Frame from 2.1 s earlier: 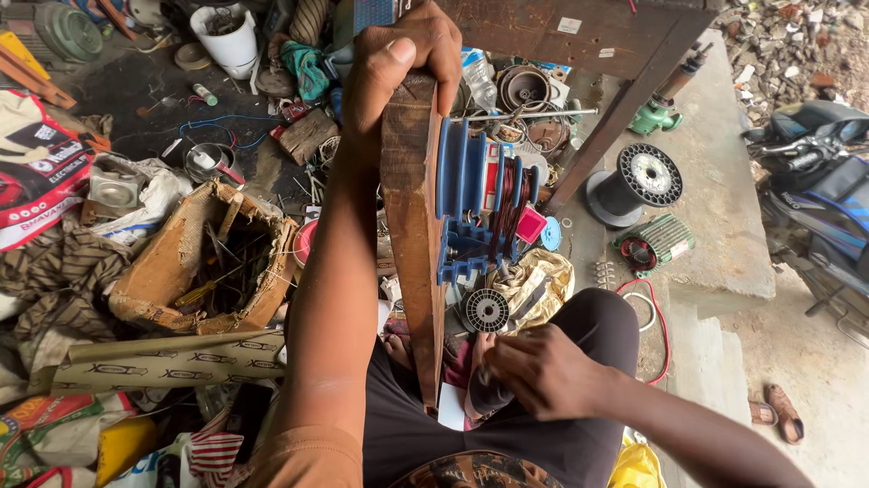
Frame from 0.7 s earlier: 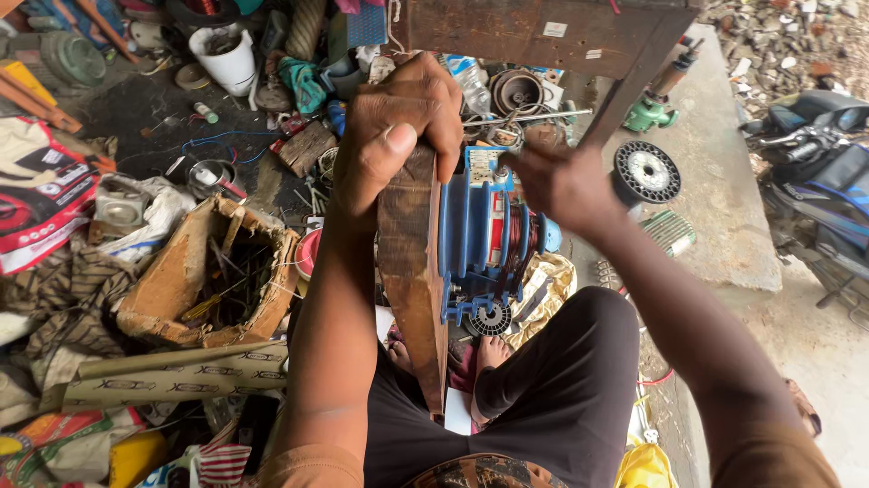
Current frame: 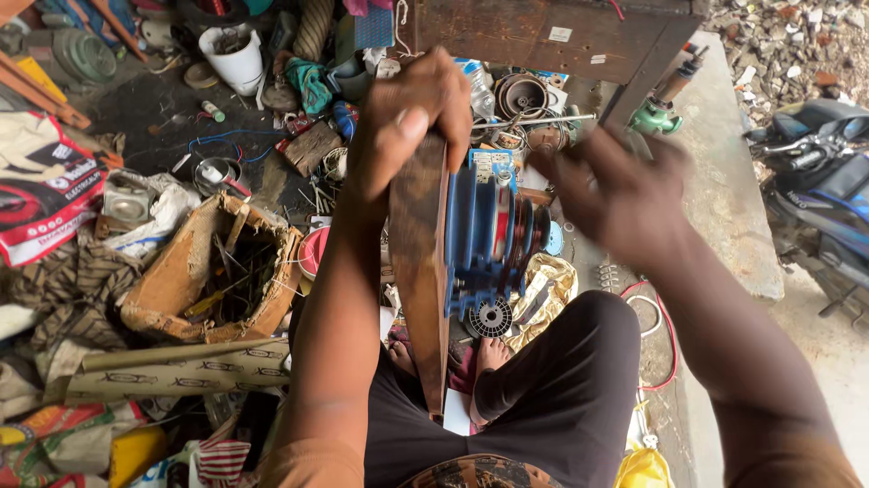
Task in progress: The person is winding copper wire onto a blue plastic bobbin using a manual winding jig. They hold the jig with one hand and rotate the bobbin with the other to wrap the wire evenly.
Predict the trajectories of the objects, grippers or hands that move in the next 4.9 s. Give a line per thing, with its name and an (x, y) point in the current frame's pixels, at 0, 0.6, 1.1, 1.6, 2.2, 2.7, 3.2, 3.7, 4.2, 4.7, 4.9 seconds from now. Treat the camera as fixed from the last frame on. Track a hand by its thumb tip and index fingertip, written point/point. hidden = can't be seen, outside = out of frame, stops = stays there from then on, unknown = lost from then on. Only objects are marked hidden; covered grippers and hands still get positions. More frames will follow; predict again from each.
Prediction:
wooden winding jig with blue bobbin: (437, 252) (424, 232) (437, 264) (446, 245) (428, 231) (463, 255) (449, 250) (435, 262) (453, 253) (456, 294) (442, 254)
copper wire: (521, 236) (505, 211) (520, 245) (520, 222) (495, 209) (534, 245) (519, 236) (521, 231) (527, 225) (530, 264) (517, 223)
left hand: (417, 113)/(443, 161) (390, 66)/(432, 118) (412, 122)/(448, 172) (422, 86)/(454, 137) (388, 61)/(432, 115) (442, 121)/(463, 165) (432, 120)/(454, 162) (408, 107)/(441, 155) (431, 88)/(460, 140) (438, 160)/(467, 206) (417, 96)/(453, 149)
right hand: (562, 197)/(564, 187) (534, 386)/(526, 375) (511, 268)/(505, 250) (570, 253)/(546, 244) (512, 378)/(501, 364) (538, 184)/(530, 166) (531, 177)/(517, 168) (492, 293)/(489, 278) (552, 377)/(545, 367) (505, 274)/(489, 257) (513, 430)/(506, 410)

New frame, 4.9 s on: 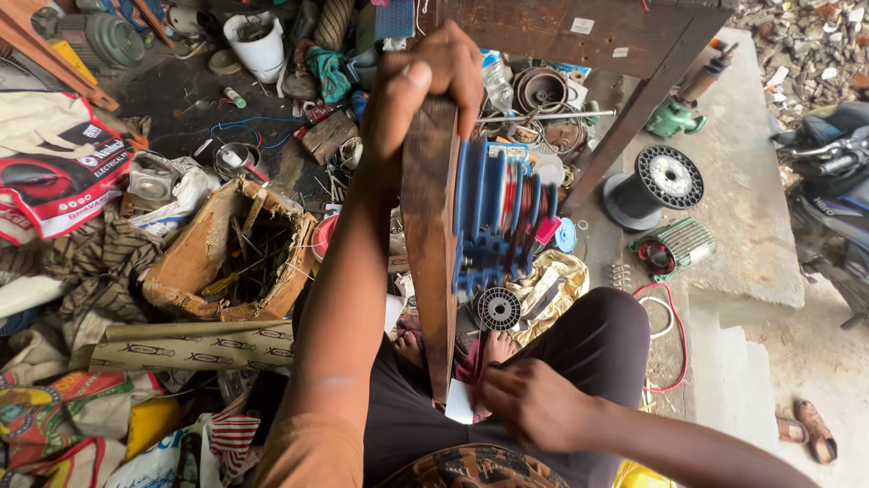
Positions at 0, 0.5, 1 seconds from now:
wooden winding jig with blue bobbin: (444, 233) (466, 275) (453, 233)
copper wire: (525, 214) (549, 272) (534, 221)
left hand: (423, 70)/(460, 129) (459, 154)/(483, 204) (440, 82)/(470, 141)
right hand: (511, 420)/(505, 400) (552, 198)/(550, 182) (564, 377)/(560, 352)

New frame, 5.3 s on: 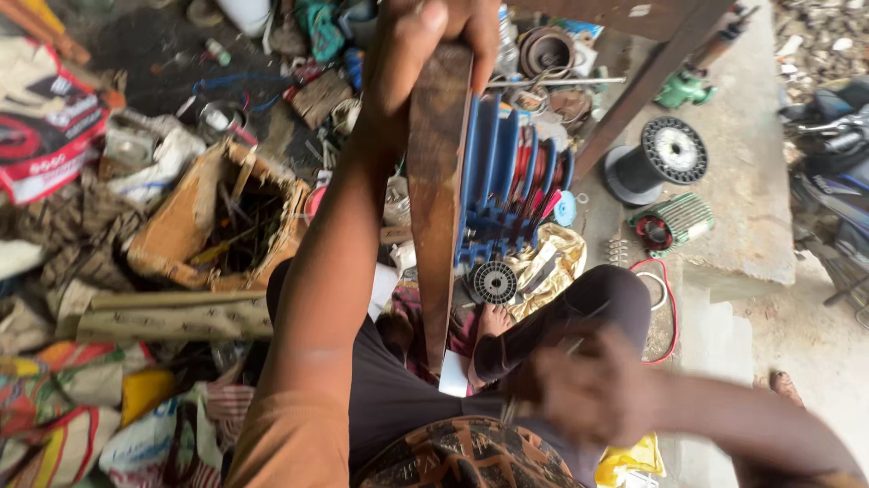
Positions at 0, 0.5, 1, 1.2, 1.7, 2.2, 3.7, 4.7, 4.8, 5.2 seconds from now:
wooden winding jig with blue bobbin: (451, 192) (458, 229) (473, 240) (458, 252) (464, 224) (434, 208) (439, 220) (454, 203) (465, 213) (457, 244)
copper wire: (539, 174) (546, 219) (559, 227) (555, 238) (563, 200) (547, 177) (538, 196) (529, 180) (540, 189) (533, 216)
left hand: (428, 5)/(470, 73) (449, 85)/(485, 138) (488, 91)/(505, 139) (441, 137)/(478, 178) (464, 58)/(497, 115) (414, 36)/(460, 94) (416, 53)/(459, 115) (436, 15)/(468, 86) (454, 30)/(479, 94) (438, 89)/(471, 149)
right hand: (625, 401)/(570, 390) (505, 279)/(500, 261) (610, 132)/(595, 125) (524, 220)/(529, 210) (607, 235)/(605, 223) (517, 405)/(501, 383) (510, 332)/(492, 309) (555, 383)/(524, 365) (569, 308)/(555, 290) (510, 299)/(498, 235)

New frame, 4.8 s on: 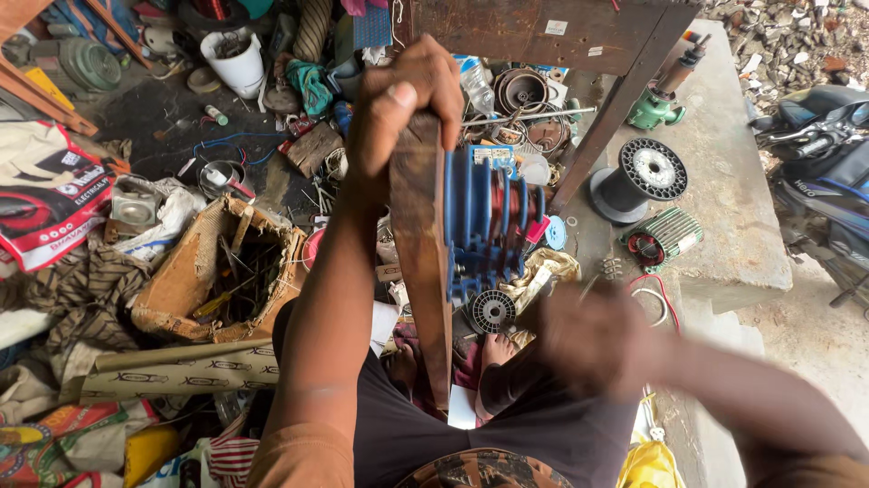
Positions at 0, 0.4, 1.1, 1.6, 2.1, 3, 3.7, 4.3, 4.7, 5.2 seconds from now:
wooden winding jig with blue bobbin: (436, 241) (428, 269) (431, 268) (431, 239) (439, 269) (447, 256) (438, 262) (423, 247) (443, 274) (423, 258)
copper wire: (515, 216) (518, 241) (528, 237) (518, 204) (532, 248) (522, 229) (522, 238) (511, 219) (530, 255) (520, 229)
left hand: (406, 89)/(441, 137) (394, 138)/(437, 185) (407, 137)/(441, 172) (405, 86)/(437, 129) (424, 144)/(456, 183) (428, 121)/(453, 163) (419, 127)/(450, 171) (393, 106)/(429, 150) (427, 150)/(459, 188) (395, 115)/(433, 160)
right hand: (554, 326)/(539, 309) (505, 324)/(487, 262) (518, 191)/(513, 181) (544, 356)/(541, 347) (497, 278)/(489, 253) (506, 165)/(511, 158) (555, 255)/(564, 254) (515, 389)/(499, 381) (558, 211)/(542, 198) (518, 382)/(497, 369)

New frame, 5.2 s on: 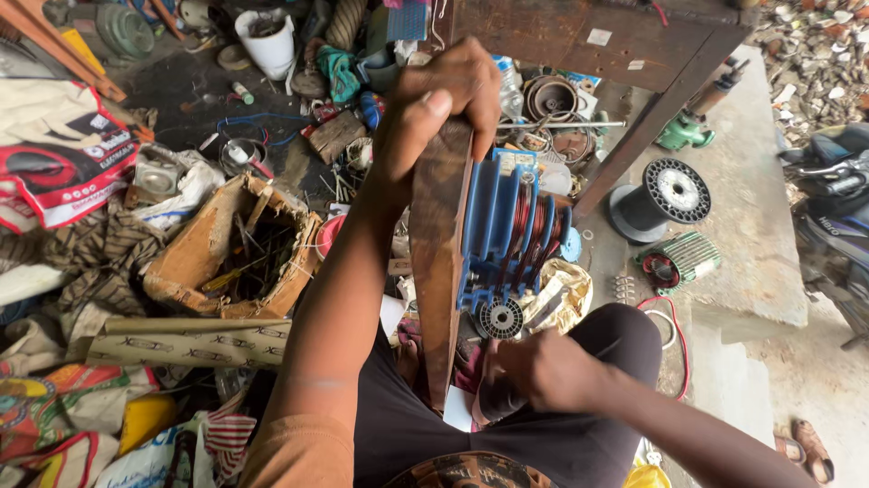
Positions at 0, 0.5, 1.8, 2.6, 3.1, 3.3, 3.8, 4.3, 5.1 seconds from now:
wooden winding jig with blue bobbin: (451, 244) (468, 264) (444, 247) (460, 256) (451, 245) (468, 280) (463, 256) (448, 226) (456, 272)
copper wire: (538, 229) (551, 252) (534, 232) (542, 237) (541, 228) (559, 260) (544, 242) (529, 202) (546, 256)
left hand: (442, 93)/(468, 146) (469, 134)/(493, 178) (431, 107)/(457, 156) (454, 119)/(476, 159) (445, 103)/(468, 151) (467, 159)/(489, 198) (457, 127)/(480, 171) (438, 63)/(465, 115) (447, 145)/(478, 188)
right hand: (522, 382)/(501, 367) (562, 165)/(556, 151) (512, 322)/(494, 308) (534, 199)/(528, 185) (554, 413)/(527, 397) (553, 297)/(555, 300) (570, 157)/(548, 153) (519, 384)/(504, 376) (519, 299)/(507, 275)

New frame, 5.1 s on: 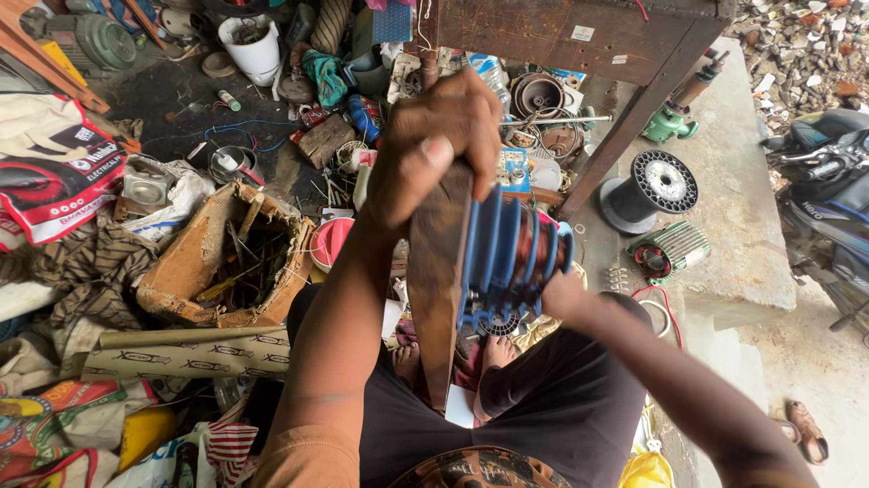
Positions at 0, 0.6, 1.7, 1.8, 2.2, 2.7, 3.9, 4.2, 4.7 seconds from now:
wooden winding jig with blue bobbin: (452, 268) (460, 253) (462, 256) (469, 272) (458, 289) (457, 244) (472, 269) (486, 306) (455, 255)
copper wire: (540, 253) (542, 229) (545, 235) (553, 252) (547, 273) (540, 220) (557, 253) (567, 301) (538, 235)
left hand: (440, 144)/(471, 186) (455, 106)/(476, 152) (452, 118)/(480, 160) (469, 152)/(495, 190) (452, 185)/(478, 220) (448, 96)/(472, 141) (477, 141)/(500, 179) (489, 224)/(509, 250) (449, 119)/(475, 162)
right hand: (516, 297)/(503, 273) (553, 273)/(560, 283) (554, 341)/(549, 349) (565, 262)/(552, 265) (517, 283)/(507, 269) (562, 388)/(542, 377) (560, 363)/(541, 357) (577, 249)/(573, 238) (508, 341)/(501, 337)

